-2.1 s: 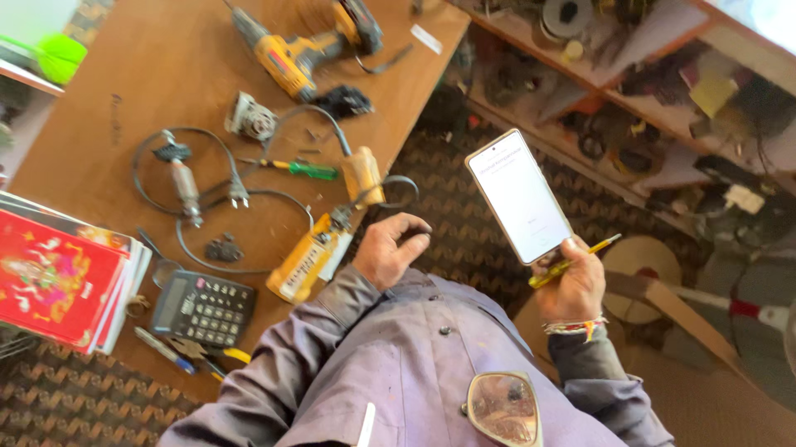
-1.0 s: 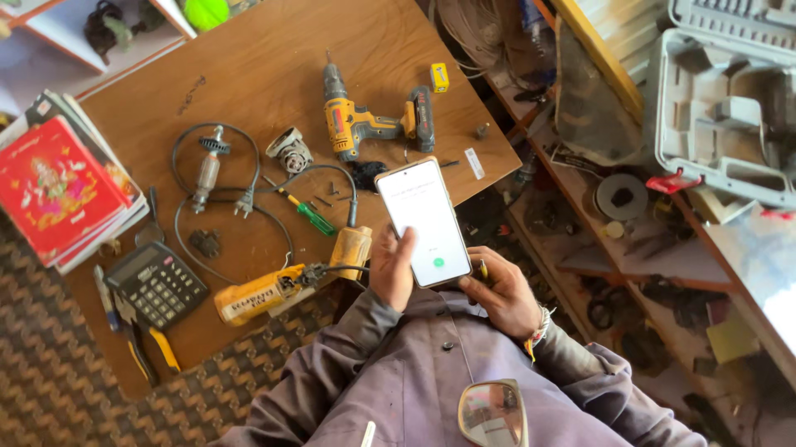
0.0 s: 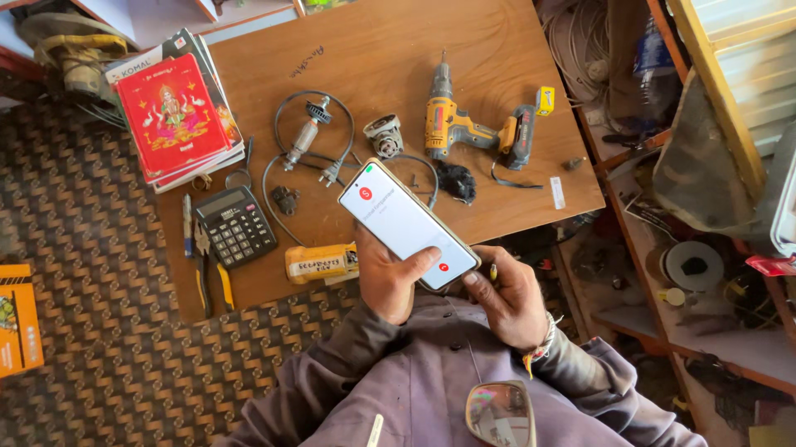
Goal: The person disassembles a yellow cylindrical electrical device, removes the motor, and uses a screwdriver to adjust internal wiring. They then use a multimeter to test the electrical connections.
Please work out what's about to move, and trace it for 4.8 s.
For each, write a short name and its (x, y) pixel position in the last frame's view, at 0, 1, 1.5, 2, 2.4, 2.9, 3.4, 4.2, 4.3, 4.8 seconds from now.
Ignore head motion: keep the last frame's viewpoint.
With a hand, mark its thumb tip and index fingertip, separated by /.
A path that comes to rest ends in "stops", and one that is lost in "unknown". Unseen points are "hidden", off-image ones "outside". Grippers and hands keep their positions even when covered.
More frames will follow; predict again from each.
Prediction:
smartphone in a tan case: (408, 225) (400, 300) (91, 387) hidden hidden hidden hidden hidden hidden hidden
thin yellow tester screwdriver: (493, 272) (491, 276) (539, 259) (514, 253) (504, 257) (510, 263) (509, 282) (389, 258) stops
yellow angle grinder body with cord: (326, 263) (326, 263) (326, 263) (326, 263) (326, 263) (326, 263) (337, 251) (359, 257) (360, 259) (364, 262)
left hand: (435, 251)/(405, 204) (362, 295)/(420, 287) (87, 381)/(176, 406) outside outside outside (363, 285)/(356, 230) (366, 267)/(364, 242) (367, 268)/(365, 245) (374, 273)/(372, 245)
right hand: (468, 273)/(465, 255) (452, 277)/(445, 264) (528, 241)/(511, 238) (485, 251)/(475, 252) (480, 257)/(471, 259) (485, 262)/(478, 263) (507, 278)/(502, 247) (390, 269)/(397, 252) stops

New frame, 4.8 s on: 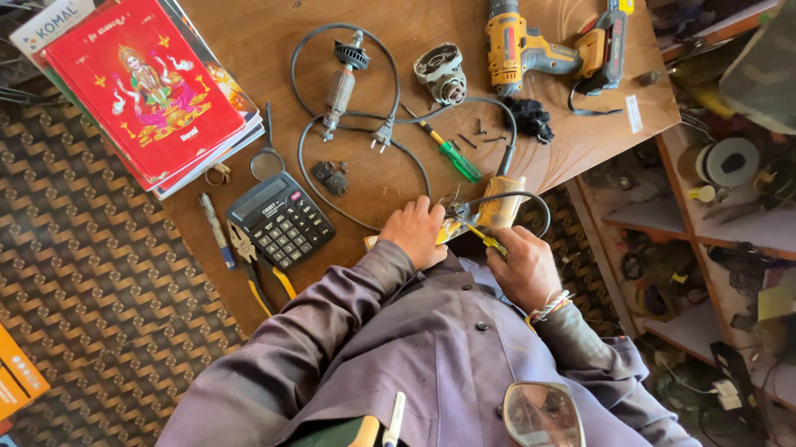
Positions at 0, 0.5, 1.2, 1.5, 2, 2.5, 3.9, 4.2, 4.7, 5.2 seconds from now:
thin yellow tester screwdriver: (489, 241) (486, 239) (482, 231) (481, 231) (479, 230) stops
left hand: (444, 249)/(435, 218) (444, 249)/(437, 216) (445, 247)/(439, 216) (445, 247)/(439, 216) (446, 249)/(438, 216) (446, 248)/(438, 217) (445, 248)/(438, 217) (445, 249)/(437, 217) (459, 233)/(446, 207) (457, 222)/(449, 215)
right hand: (489, 251)/(487, 232) (488, 249)/(485, 229) (485, 245)/(484, 227) (485, 245)/(483, 227) (480, 241)/(486, 237) (480, 238)/(486, 238) (471, 231)/(475, 211) (474, 236)/(471, 216) (480, 235)/(481, 211) (480, 233)/(480, 211)

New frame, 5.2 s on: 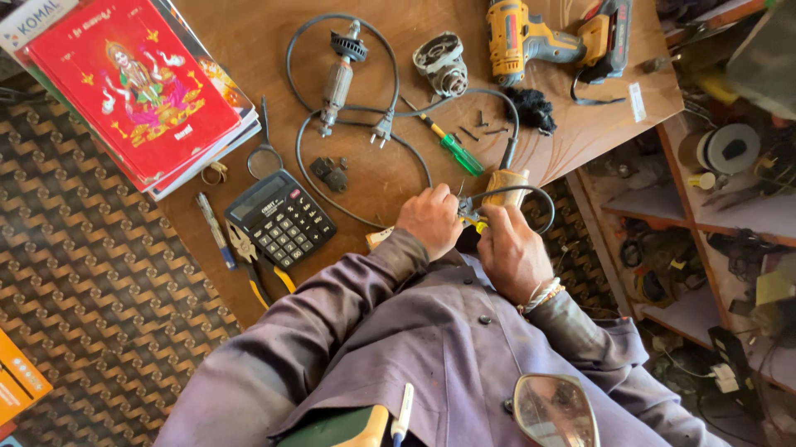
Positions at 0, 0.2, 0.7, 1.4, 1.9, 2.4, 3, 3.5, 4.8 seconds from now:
thin yellow tester screwdriver: (480, 226) (479, 227) (479, 227) (479, 225) (483, 223) (483, 224) (480, 230) (494, 224) (472, 241)
left hand: (460, 218)/(452, 211) (449, 217)/(442, 211) (431, 201)/(434, 203) (439, 214)/(439, 191) (437, 212)/(438, 189) (431, 254)/(422, 216) (429, 249)/(422, 213) (422, 241)/(419, 211) (444, 243)/(434, 200)
right hand: (485, 231)/(485, 209) (485, 235)/(482, 215) (482, 235)/(478, 219) (472, 233)/(484, 216) (480, 233)/(490, 209) (477, 236)/(490, 218) (478, 243)/(483, 215) (487, 229)/(500, 215) (486, 245)/(477, 235)

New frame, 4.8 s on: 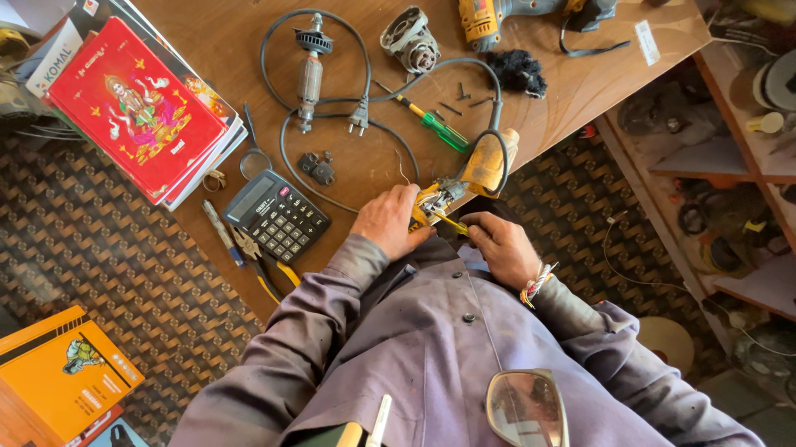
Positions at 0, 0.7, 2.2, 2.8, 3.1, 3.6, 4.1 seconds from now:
thin yellow tester screwdriver: (458, 226) (453, 232) (461, 214) (445, 179) (447, 179) (478, 152) (483, 211)
left hand: (431, 231)/(416, 190) (440, 228)/(418, 193) (443, 226)/(411, 196) (424, 233)/(409, 171) (425, 235)/(408, 173) (424, 235)/(404, 194) (425, 224)/(413, 177)
right hand: (471, 228)/(464, 220) (458, 238)/(450, 224) (448, 223)/(459, 210) (442, 193)/(453, 191) (450, 198)/(460, 193) (481, 177)/(486, 166) (468, 229)/(472, 218)

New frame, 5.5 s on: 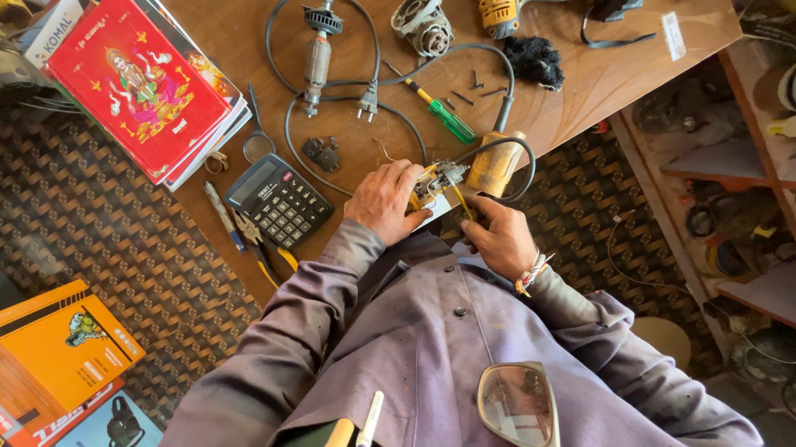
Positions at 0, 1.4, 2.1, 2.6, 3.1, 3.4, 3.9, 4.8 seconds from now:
thin yellow tester screwdriver: (466, 207) (455, 188) (456, 196) (455, 194) (469, 201) (464, 200) (472, 186) (508, 172)
left hand: (427, 214)/(419, 167) (426, 208)/(433, 198) (428, 207)/(431, 198) (426, 209)/(430, 198) (424, 214)/(430, 198) (426, 214)/(430, 199) (428, 234)/(438, 222) (425, 220)/(413, 172)
right hand: (466, 224)/(460, 197) (467, 208)/(459, 190) (466, 224)/(460, 198) (468, 225)/(459, 198) (475, 213)/(464, 194) (475, 214)/(466, 189) (449, 211)/(458, 206) (478, 182)/(491, 176)

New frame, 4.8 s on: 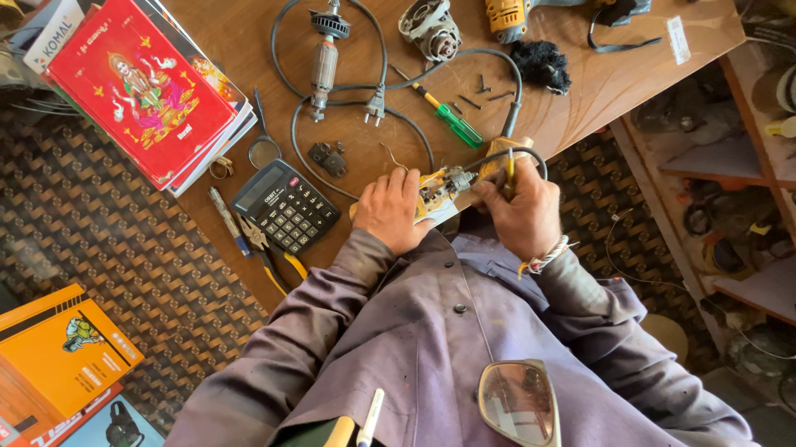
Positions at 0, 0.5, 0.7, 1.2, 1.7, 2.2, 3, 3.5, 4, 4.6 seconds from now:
thin yellow tester screwdriver: (510, 173) (516, 196) (505, 188) (500, 173) (489, 212) (485, 213) (502, 196) (495, 207) (520, 206) (570, 68)
yellow angle grinder body with cord: (405, 202) (404, 232) (400, 232) (396, 231) (394, 236) (395, 236) (410, 208) (408, 211) (406, 213) (424, 217)
yellow cylindrical grinder end cover: (505, 161) (505, 161) (505, 161) (505, 161) (510, 149) (504, 154) (514, 143) stops
left hand: (427, 221)/(415, 173) (427, 236)/(422, 199) (418, 229)/(428, 198) (408, 220)/(431, 200) (395, 222)/(430, 212) (419, 232)/(424, 207) (430, 223)/(417, 185) (427, 227)/(420, 186) (426, 231)/(417, 185) (448, 227)/(427, 193)
right hand: (480, 183)/(493, 176) (493, 207)/(493, 196) (482, 204)/(477, 184) (466, 191)/(467, 186) (469, 226)/(461, 214) (469, 223)/(470, 211) (477, 204)/(480, 195) (480, 221)/(481, 214) (527, 235)/(526, 203) (567, 114)/(569, 82)

